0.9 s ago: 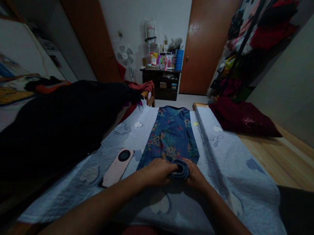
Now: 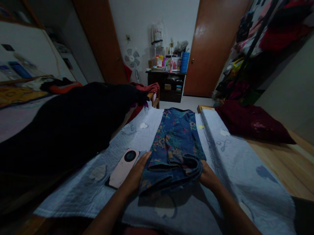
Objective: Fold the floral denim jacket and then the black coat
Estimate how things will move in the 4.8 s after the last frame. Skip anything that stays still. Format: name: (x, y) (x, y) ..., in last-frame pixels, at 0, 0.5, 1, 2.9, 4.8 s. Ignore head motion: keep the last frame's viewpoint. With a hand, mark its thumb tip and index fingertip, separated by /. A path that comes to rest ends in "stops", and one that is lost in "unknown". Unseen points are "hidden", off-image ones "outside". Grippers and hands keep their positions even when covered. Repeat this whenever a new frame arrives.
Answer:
floral denim jacket: (175, 150) (175, 133) (178, 119) (180, 122) (178, 122)
left hand: (147, 169)/(151, 154) (159, 140)/(162, 136) (169, 110)/(169, 106) (184, 123)/(183, 119) unknown
right hand: (186, 170)/(182, 168) (190, 141)/(188, 137) (188, 109)/(187, 107) unknown

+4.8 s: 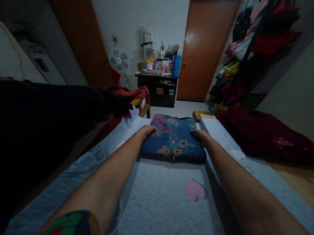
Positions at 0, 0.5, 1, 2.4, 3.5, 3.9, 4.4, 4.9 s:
floral denim jacket: (173, 137) (173, 136) (175, 137) (172, 213) (168, 213) stops
right hand: (190, 131)/(188, 134) (188, 133)/(186, 128) (194, 133)/(192, 124) outside/(226, 221) (181, 207)/(178, 184) (178, 177)/(178, 163) (185, 172)/(178, 162) (193, 162)/(194, 156)

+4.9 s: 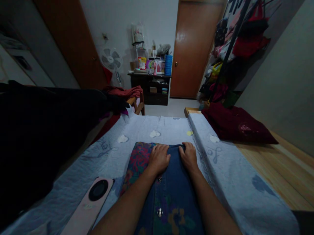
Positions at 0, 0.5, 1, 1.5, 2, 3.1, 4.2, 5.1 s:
left hand: (170, 155)/(170, 147) (170, 155)/(170, 147) (170, 156)/(171, 146) (175, 160)/(175, 149) (176, 161)/(174, 149) (170, 156)/(169, 148) (168, 151)/(170, 150) (170, 152)/(172, 151)
right hand: (180, 147)/(181, 143) (186, 144)/(185, 146) (178, 145)/(184, 143) (182, 144)/(183, 145) (190, 142)/(189, 139) (174, 152)/(172, 147) (178, 149)/(175, 149) (177, 153)/(175, 150)

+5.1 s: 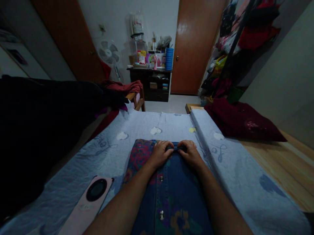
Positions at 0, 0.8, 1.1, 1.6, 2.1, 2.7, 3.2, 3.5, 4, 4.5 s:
right hand: (180, 150)/(177, 148) (177, 149)/(175, 150) (180, 148)/(178, 148) (184, 146)/(181, 144) (186, 147)/(184, 143) (185, 147)/(181, 142) (188, 145)/(184, 147) (186, 150)/(182, 147) (184, 148)/(180, 147) (182, 150)/(180, 148)

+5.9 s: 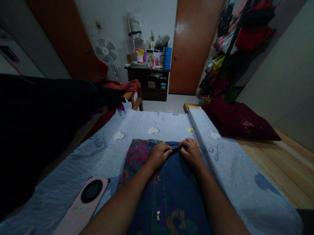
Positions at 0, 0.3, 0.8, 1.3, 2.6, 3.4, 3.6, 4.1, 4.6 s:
left hand: (171, 151)/(173, 152) (169, 149)/(171, 141) (170, 153)/(175, 151) (168, 151)/(173, 148) (166, 151)/(170, 147) (165, 151)/(169, 147) (163, 147)/(167, 145) stops
right hand: (183, 148)/(178, 147) (186, 148)/(182, 139) (180, 146)/(178, 144) (190, 144)/(187, 141) (174, 151)/(172, 143) (177, 147)/(183, 140) (178, 146)/(180, 136) (173, 151)/(165, 149) (171, 151)/(167, 145)

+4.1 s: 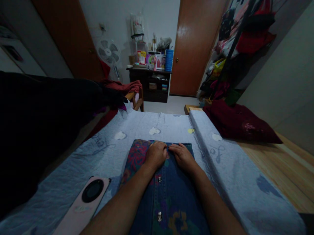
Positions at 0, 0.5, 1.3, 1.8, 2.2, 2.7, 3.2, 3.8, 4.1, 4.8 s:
right hand: (174, 152)/(166, 150) (172, 152)/(168, 146) (174, 151)/(175, 143) (175, 150)/(178, 142) (177, 149)/(182, 141) (173, 152)/(167, 150) (171, 152)/(168, 146) (172, 151)/(174, 143) (174, 150)/(178, 142) (182, 146)/(187, 138)

